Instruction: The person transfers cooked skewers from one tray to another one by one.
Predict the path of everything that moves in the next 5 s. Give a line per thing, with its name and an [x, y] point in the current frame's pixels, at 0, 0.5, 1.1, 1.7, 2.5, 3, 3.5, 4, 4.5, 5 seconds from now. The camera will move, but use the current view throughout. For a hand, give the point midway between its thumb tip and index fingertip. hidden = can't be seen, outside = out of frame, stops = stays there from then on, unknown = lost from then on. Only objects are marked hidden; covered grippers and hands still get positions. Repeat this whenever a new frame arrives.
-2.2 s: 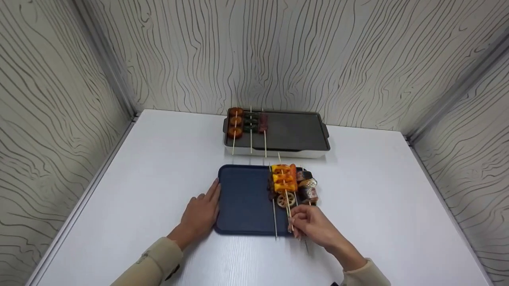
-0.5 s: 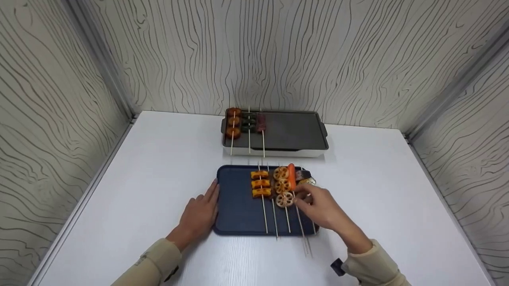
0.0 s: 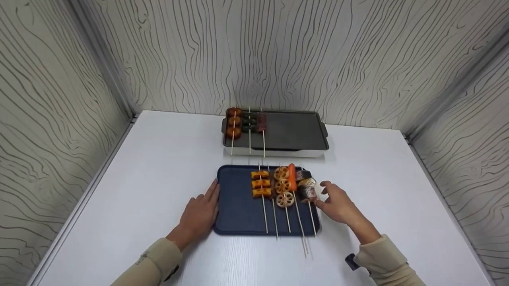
dark red meat skewer: [262, 125] [262, 125] [262, 125] [262, 125] [263, 122] [264, 120] [264, 120] [260, 154] [253, 178] [249, 183]
left hand: [225, 201] [225, 201] [244, 183] [271, 146] [273, 151] [270, 149] [271, 155] [265, 189] [260, 214] [258, 221]
right hand: [322, 201] [320, 215] stops

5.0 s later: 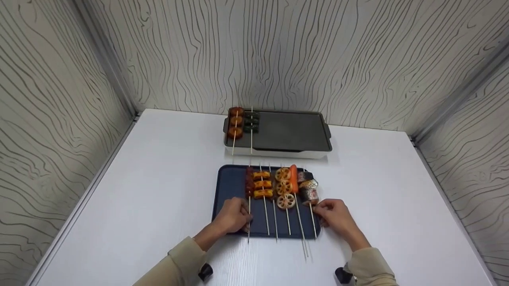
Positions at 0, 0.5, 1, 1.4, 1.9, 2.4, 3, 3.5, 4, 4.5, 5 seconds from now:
green pepper skewer: [251, 123] [251, 123] [251, 123] [251, 123] [251, 123] [251, 123] [252, 122] [252, 122] [259, 121] [258, 131] [255, 146]
left hand: [258, 223] [259, 220] [257, 222] [257, 221] [254, 194] [263, 154] [261, 150] [257, 150] [260, 151] [263, 160] [261, 178]

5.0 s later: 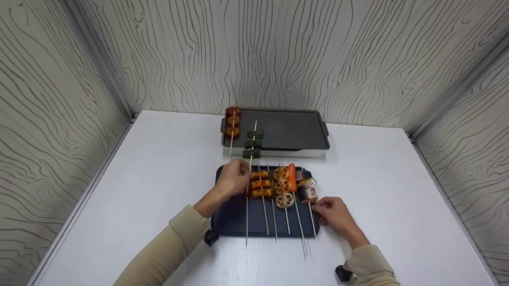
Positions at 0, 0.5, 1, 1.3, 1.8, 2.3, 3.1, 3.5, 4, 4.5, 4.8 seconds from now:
green pepper skewer: [253, 146] [252, 166] [242, 178] [238, 181] [234, 184] stops
left hand: [259, 178] [256, 201] [248, 212] [243, 214] [240, 217] [241, 219] [233, 169] [233, 148] [238, 149] stops

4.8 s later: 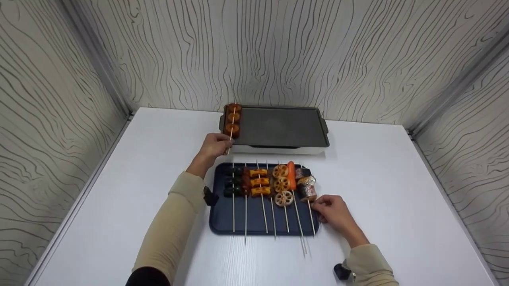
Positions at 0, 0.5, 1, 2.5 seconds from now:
skewer of round orange-brown slices: [233, 119] [238, 110] [236, 121] [217, 177]
left hand: [239, 148] [241, 150] [239, 167] [225, 221]

